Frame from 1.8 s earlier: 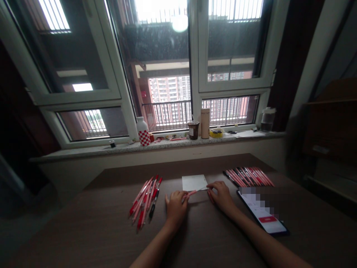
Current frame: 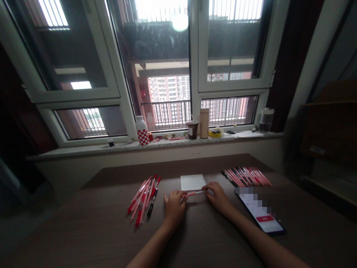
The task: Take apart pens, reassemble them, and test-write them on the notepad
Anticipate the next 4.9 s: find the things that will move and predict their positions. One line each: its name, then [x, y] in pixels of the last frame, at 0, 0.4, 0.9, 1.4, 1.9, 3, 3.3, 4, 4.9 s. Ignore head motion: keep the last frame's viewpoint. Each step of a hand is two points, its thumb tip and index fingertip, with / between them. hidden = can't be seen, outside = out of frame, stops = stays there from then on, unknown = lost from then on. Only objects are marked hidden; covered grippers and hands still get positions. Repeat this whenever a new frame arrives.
red pen tip section: hidden [209, 195] [207, 194] [207, 193] [211, 188] [206, 190] [205, 191] hidden hidden
right hand: [207, 192]/[202, 190] [209, 190]/[205, 182] [208, 195]/[208, 193] [208, 191]/[209, 193] [211, 189]/[207, 188] [209, 192]/[204, 189] [207, 194]/[202, 191] [205, 196]/[199, 194] [203, 195]/[198, 195]

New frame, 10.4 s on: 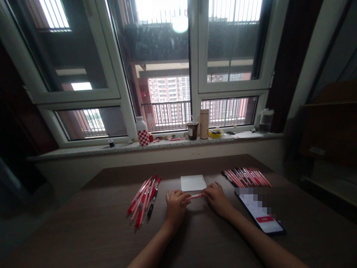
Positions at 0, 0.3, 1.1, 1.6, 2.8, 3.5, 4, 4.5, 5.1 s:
pink retractable pen: [195, 196] [195, 196] [196, 196] [196, 194] [195, 195] [201, 185] [208, 193] [210, 195] [211, 194]
left hand: [189, 200]/[192, 198] [189, 199]/[192, 196] [189, 199]/[192, 197] [190, 199]/[190, 193] [189, 197]/[191, 196] [186, 197]/[187, 191] [185, 197]/[188, 194] [186, 197]/[188, 195] [187, 199]/[188, 198]
right hand: [203, 193]/[200, 195] [203, 193]/[201, 193] [203, 194]/[200, 196] [204, 193]/[201, 194] [200, 196]/[197, 193] [201, 187]/[201, 187] [209, 189]/[210, 185] [218, 177]/[215, 190] [219, 178]/[216, 190]

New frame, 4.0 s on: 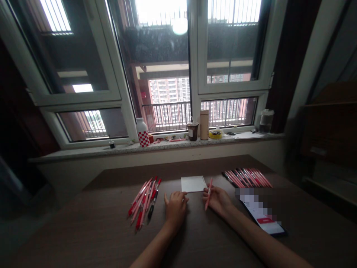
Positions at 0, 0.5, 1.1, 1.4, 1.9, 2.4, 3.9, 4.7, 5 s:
pink retractable pen: [209, 194] [210, 196] [211, 195] [213, 193] [212, 195] [212, 194] [208, 187] [212, 189] [210, 184]
small white notepad: [194, 184] [194, 184] [194, 184] [194, 184] [194, 184] [192, 186] [198, 199] [201, 203] [201, 203]
left hand: [186, 198]/[188, 195] [186, 198]/[188, 196] [187, 200]/[189, 199] [189, 201]/[190, 196] [192, 204]/[192, 195] [192, 204]/[191, 195] [191, 205]/[193, 201] [193, 208]/[196, 204] [193, 208]/[196, 204]
right hand: [209, 190]/[210, 186] [219, 178]/[215, 191] [219, 179]/[217, 191] [221, 178]/[217, 191] [219, 179]/[217, 190] [219, 178]/[215, 188] [205, 187]/[208, 186] [205, 188]/[205, 188] [205, 189]/[204, 189]

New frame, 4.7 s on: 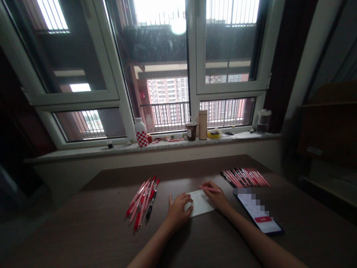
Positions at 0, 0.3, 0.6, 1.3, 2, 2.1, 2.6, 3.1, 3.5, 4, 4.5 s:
pink retractable pen: [210, 189] [208, 184] [208, 183] [208, 185] [209, 182] [210, 182] [210, 182] [212, 182] [212, 183] [211, 186] [211, 189]
small white notepad: [200, 203] [200, 203] [200, 203] [200, 203] [200, 203] [200, 203] [200, 203] [200, 203] [197, 197] [194, 193] [191, 192]
left hand: [191, 208]/[194, 204] [191, 208]/[194, 204] [192, 208]/[194, 203] [192, 208]/[194, 203] [191, 208]/[194, 203] [192, 208]/[194, 204] [192, 208]/[194, 204] [194, 210]/[194, 203] [189, 204]/[190, 195] stops

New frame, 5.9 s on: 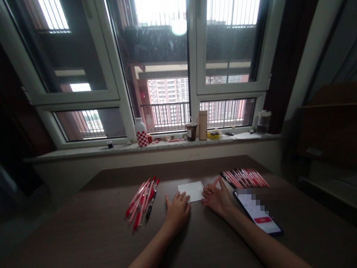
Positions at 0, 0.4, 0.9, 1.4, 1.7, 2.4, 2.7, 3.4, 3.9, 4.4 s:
pink retractable pen: [211, 191] [207, 187] [207, 189] [213, 189] [214, 189] [212, 188] [205, 188] [194, 200] [199, 196] [205, 188]
left hand: [189, 204]/[191, 197] [188, 204]/[190, 197] [188, 202]/[190, 197] [188, 202]/[190, 197] [188, 202]/[190, 198] [188, 202]/[190, 198] [188, 201]/[190, 195] [190, 201]/[191, 200] [193, 196]/[195, 195] [199, 187]/[200, 186]
right hand: [219, 177]/[215, 192] [208, 182]/[203, 183] [207, 185]/[204, 185] [222, 176]/[219, 191] [222, 176]/[219, 190] [219, 175]/[214, 188] [204, 188]/[200, 185] [200, 203]/[194, 200] [208, 198]/[200, 196] [214, 191]/[210, 190]

